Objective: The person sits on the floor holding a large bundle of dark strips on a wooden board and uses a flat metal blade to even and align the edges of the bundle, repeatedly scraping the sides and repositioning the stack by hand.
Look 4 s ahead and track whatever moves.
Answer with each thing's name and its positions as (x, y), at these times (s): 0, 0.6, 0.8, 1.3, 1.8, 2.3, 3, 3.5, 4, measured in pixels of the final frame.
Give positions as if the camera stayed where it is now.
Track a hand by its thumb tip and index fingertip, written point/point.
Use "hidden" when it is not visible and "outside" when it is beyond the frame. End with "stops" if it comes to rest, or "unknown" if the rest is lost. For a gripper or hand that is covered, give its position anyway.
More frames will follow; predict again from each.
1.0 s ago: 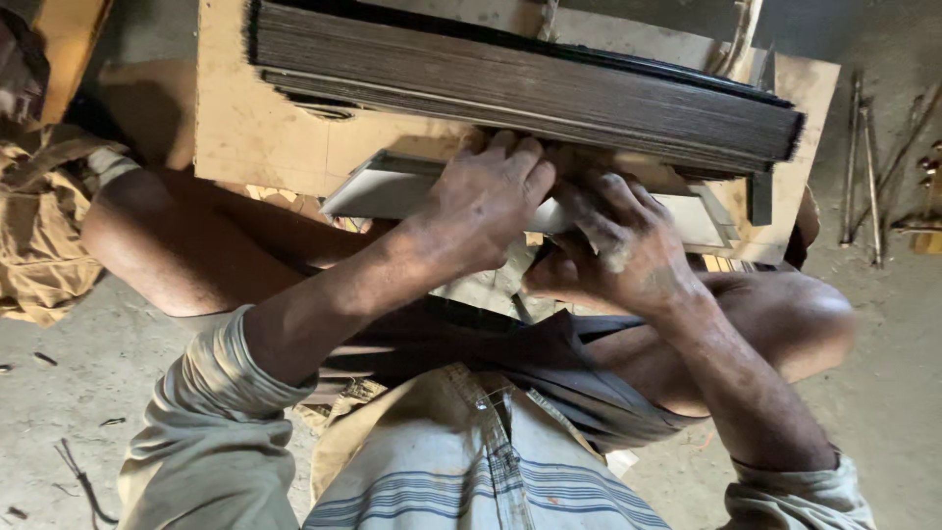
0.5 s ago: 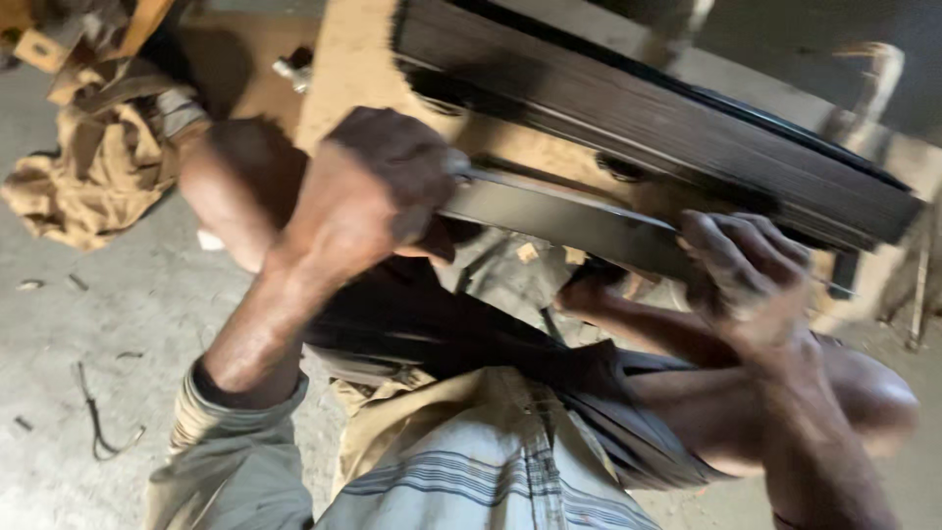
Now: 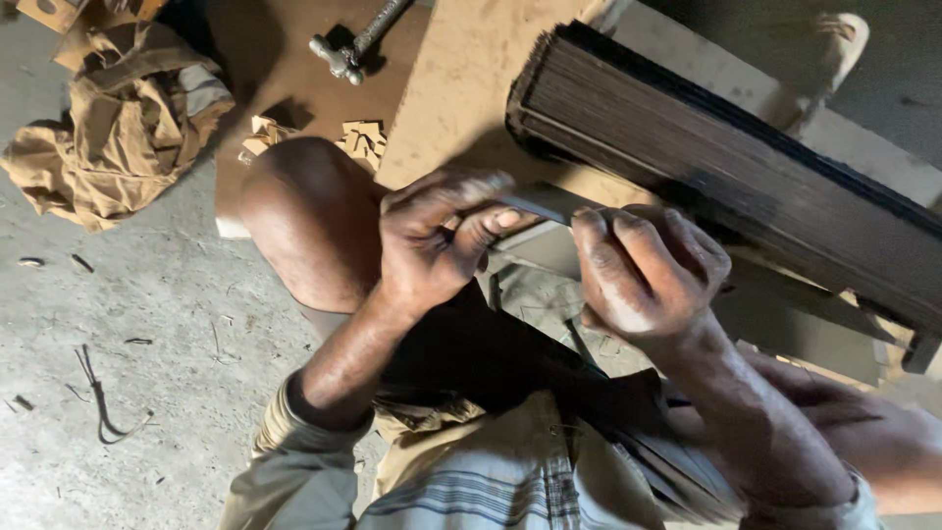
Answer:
thin flat grey metal strip: (567, 209) (593, 171) (592, 168) (566, 158) (553, 157) (666, 215) (710, 249) (701, 245) (690, 244)
left hand: (512, 218)/(491, 167) (529, 223)/(461, 118) (522, 225)/(476, 122) (520, 221)/(478, 120) (513, 202)/(469, 127) (508, 159)/(483, 117) (498, 152)/(473, 138) (515, 152)/(473, 131) (518, 161)/(471, 137)
right hand: (596, 227)/(600, 232) (614, 184)/(626, 174) (611, 173)/(626, 166) (593, 159)/(601, 147) (578, 153)/(577, 145) (637, 279)/(728, 239) (766, 295)/(816, 294) (741, 283)/(795, 285) (753, 278)/(779, 290)

